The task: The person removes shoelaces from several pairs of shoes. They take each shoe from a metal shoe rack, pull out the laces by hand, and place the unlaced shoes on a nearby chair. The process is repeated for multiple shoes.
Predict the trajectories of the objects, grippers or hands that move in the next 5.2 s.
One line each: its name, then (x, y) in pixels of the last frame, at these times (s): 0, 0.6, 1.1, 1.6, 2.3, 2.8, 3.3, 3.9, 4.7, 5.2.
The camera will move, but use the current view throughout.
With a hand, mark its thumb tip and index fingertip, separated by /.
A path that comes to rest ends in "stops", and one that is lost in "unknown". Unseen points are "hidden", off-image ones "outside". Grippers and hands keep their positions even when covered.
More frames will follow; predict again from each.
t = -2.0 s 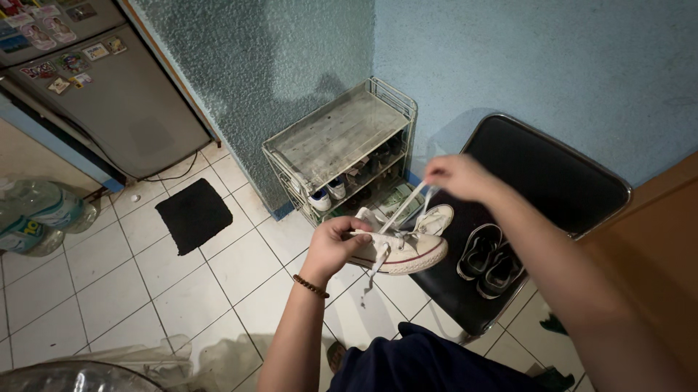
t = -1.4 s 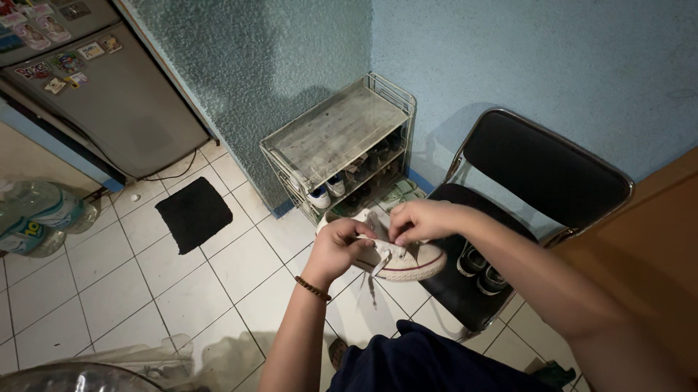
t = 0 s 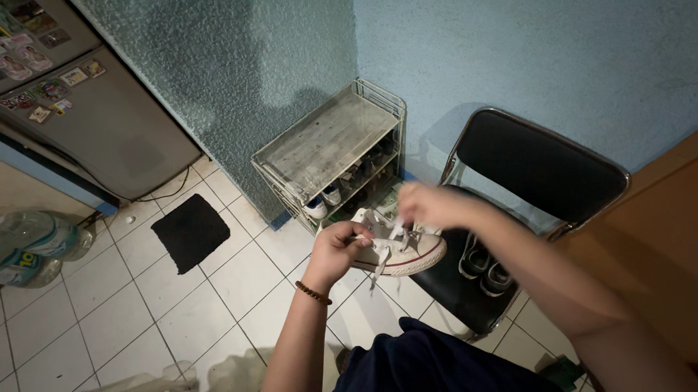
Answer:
white canvas sneaker with red trim: (397, 254) (395, 258) (392, 258) (396, 248) (374, 228) (355, 218) (353, 215) (358, 222) (372, 222) (328, 216)
white shoelace of the canvas sneaker: (395, 234) (386, 250) (420, 198) (409, 230) (379, 231) (385, 235) (428, 216) (375, 224) (374, 219) (421, 201)
left hand: (368, 242)/(368, 238) (370, 241)/(368, 238) (367, 246)/(368, 242) (391, 249)/(390, 245) (362, 234)/(378, 222) (332, 224)/(345, 214) (326, 222)/(343, 211) (349, 223)/(362, 215) (357, 225)/(376, 219) (304, 225)/(318, 210)
right hand: (404, 217)/(407, 217) (400, 245)/(397, 242) (437, 180)/(440, 179) (410, 228)/(413, 223) (398, 235)/(398, 229) (426, 239)/(417, 244) (526, 193)/(521, 224) (484, 218)/(486, 211) (393, 233)/(396, 220) (509, 192)/(505, 199)

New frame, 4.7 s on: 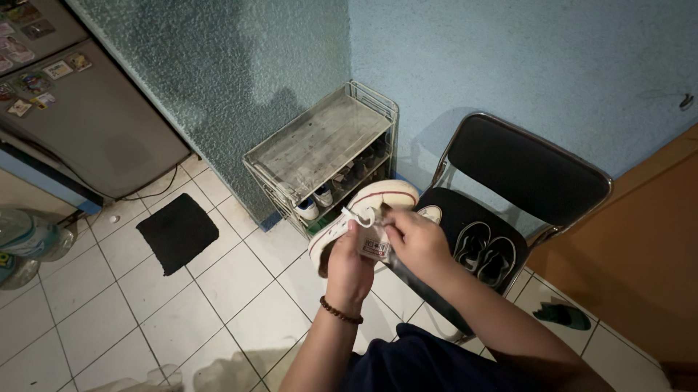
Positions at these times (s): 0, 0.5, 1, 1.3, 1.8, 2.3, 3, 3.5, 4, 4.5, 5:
white canvas sneaker with red trim: (364, 222) (320, 216) (270, 226) (256, 233) (302, 224) (316, 224) (416, 236) (430, 269) (427, 245) (426, 259) (431, 254)
white shoelace of the canvas sneaker: (366, 219) (412, 202) (452, 206) (449, 213) (359, 253) (360, 251) (429, 250) (511, 237) (526, 251) (517, 241) (524, 226)
left hand: (349, 225)/(368, 219) (296, 224)/(310, 209) (245, 237)/(258, 219) (232, 244)/(245, 227) (275, 227)/(290, 218) (295, 225)/(310, 218) (397, 235)/(405, 234) (440, 281)/(427, 272) (438, 248)/(425, 250) (426, 262)/(407, 259) (431, 270)/(420, 264)
right hand: (385, 232)/(388, 220) (498, 194)/(494, 201) (597, 188)/(588, 201) (637, 205)/(633, 217) (366, 242)/(374, 217) (384, 219)/(381, 223) (437, 223)/(436, 234) (533, 232)/(522, 241) (568, 256)/(556, 265) (551, 241)/(541, 252) (562, 224)/(551, 230)

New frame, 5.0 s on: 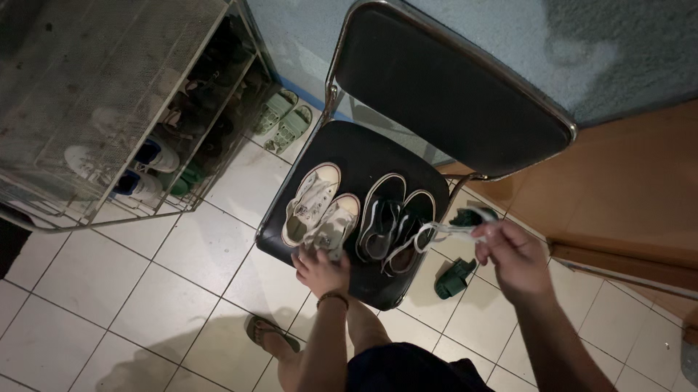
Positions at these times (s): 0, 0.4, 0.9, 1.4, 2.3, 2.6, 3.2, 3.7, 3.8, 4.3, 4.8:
white canvas sneaker with red trim: (335, 228) (350, 220) stops
white shoelace of the canvas sneaker: (438, 231) (462, 225) (341, 269) outside hidden hidden hidden hidden hidden hidden hidden
white sneaker with black stripes and blue lining: (117, 176) (117, 176) (117, 176) (117, 176) (117, 176) (117, 176) (117, 176) (117, 176) (117, 176) (163, 195) (167, 275)
white shoelace of the striped sneaker: hidden hidden hidden hidden hidden hidden (121, 185) (121, 185) (121, 185) (162, 197) (164, 260)
left hand: (335, 258)/(321, 251) (358, 223)/(333, 212) (292, 322)/(299, 305) outside outside outside (134, 269)/(139, 257) (165, 264)/(165, 256) (176, 270)/(175, 263) (172, 295)/(171, 289) (142, 324)/(154, 311)
right hand: (489, 230)/(474, 237) (534, 223)/(516, 229) (412, 212)/(394, 220) outside outside outside (201, 220)/(203, 221) (212, 227)/(216, 221) (198, 207)/(200, 201) (224, 216)/(223, 210) (221, 295)/(217, 282)

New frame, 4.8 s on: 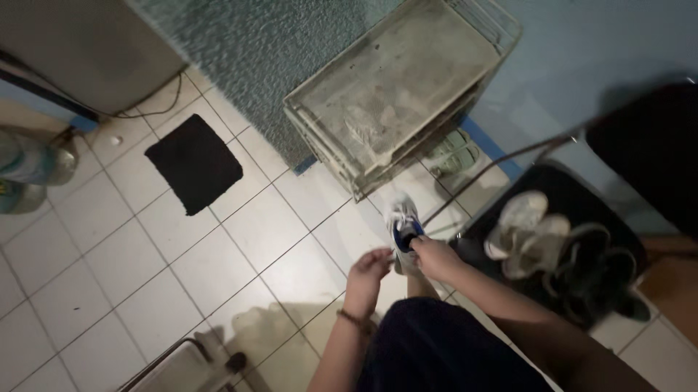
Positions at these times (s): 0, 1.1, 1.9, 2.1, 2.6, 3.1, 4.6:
white sneaker with black stripes and blue lining: (405, 226) (488, 206) (501, 233) (515, 236) (482, 237) (477, 237) (507, 250)
white shoelace of the striped sneaker: (404, 215) (516, 241) outside (541, 257) (556, 295) (502, 256) (536, 300)
left hand: (383, 258)/(388, 251) (453, 280)/(465, 253) (483, 280)/(490, 261) (488, 284)/(501, 271) (449, 277)/(464, 259) (457, 282)/(464, 268) (480, 281)/(486, 287)
right hand: (419, 261)/(416, 249) (549, 361)/(546, 353) outside (579, 277)/(577, 257) (573, 280)/(569, 275) (531, 296)/(533, 265) (537, 257)/(530, 250)

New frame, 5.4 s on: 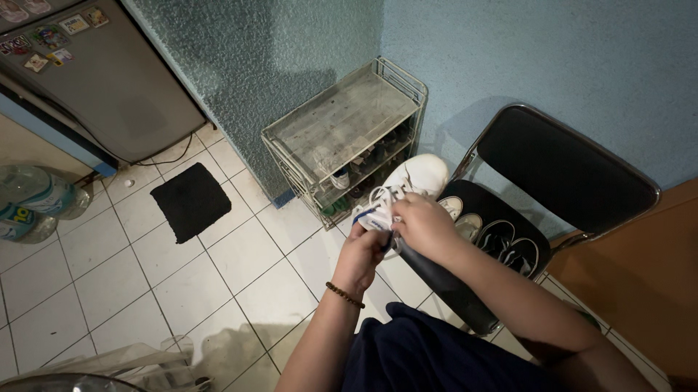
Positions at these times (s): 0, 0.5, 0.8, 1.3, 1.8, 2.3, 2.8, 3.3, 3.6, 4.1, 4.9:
white sneaker with black stripes and blue lining: (401, 196) (394, 200) (388, 234) (398, 228) (389, 233) (398, 228) (396, 234) (388, 224) (399, 242) (383, 233) (362, 217)
white shoelace of the striped sneaker: (390, 203) (383, 200) (391, 236) (398, 209) (384, 227) (399, 211) (386, 221) (378, 221) (411, 202) (387, 225) (370, 214)
left hand: (381, 233)/(379, 221) (389, 238)/(375, 213) (369, 234)/(371, 209) (365, 232)/(367, 217) (360, 232)/(363, 216) (372, 228)/(372, 209) (374, 230)/(374, 216) (366, 231)/(361, 225) (364, 248)/(361, 244) (357, 245)/(355, 241) (350, 235)/(348, 233)
right hand: (393, 228)/(395, 219) (386, 226)/(390, 219) (386, 216)/(390, 212) (417, 176)/(414, 165) (375, 215)/(382, 212) (402, 181)/(398, 173) (381, 211)/(385, 205) (378, 205)/(380, 203) (422, 143)/(422, 141) (379, 215)/(383, 208) (376, 218)/(384, 218)

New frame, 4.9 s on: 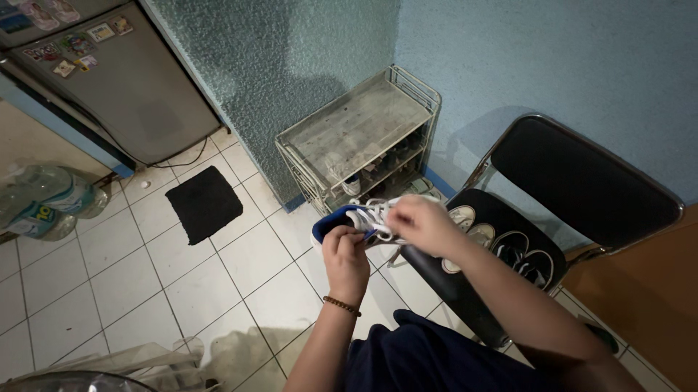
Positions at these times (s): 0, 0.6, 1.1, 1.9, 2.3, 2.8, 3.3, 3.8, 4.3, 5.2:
white sneaker with black stripes and blue lining: (373, 222) (380, 214) (386, 218) (380, 191) (312, 190) (349, 199) (355, 199) (361, 195) (329, 200) (340, 199)
white shoelace of the striped sneaker: (381, 219) (385, 203) (383, 219) (373, 194) (368, 216) (358, 190) (358, 202) (375, 194) (362, 211) (374, 215)
left hand: (361, 240)/(359, 238) (380, 249)/(384, 239) (363, 230)/(361, 229) (353, 225)/(348, 221) (293, 211)/(290, 218) (334, 224)/(329, 226) (325, 222)/(319, 225) (352, 228)/(347, 222) (321, 227)/(315, 226) (337, 230)/(331, 224)
right hand: (387, 223)/(395, 223) (389, 210)/(388, 214) (390, 233)/(395, 231) (364, 227)/(371, 226) (427, 251)/(428, 249) (379, 215)/(382, 207) (376, 236)/(382, 230) (366, 221)/(370, 207) (408, 219)/(413, 214) (407, 227)/(409, 218)

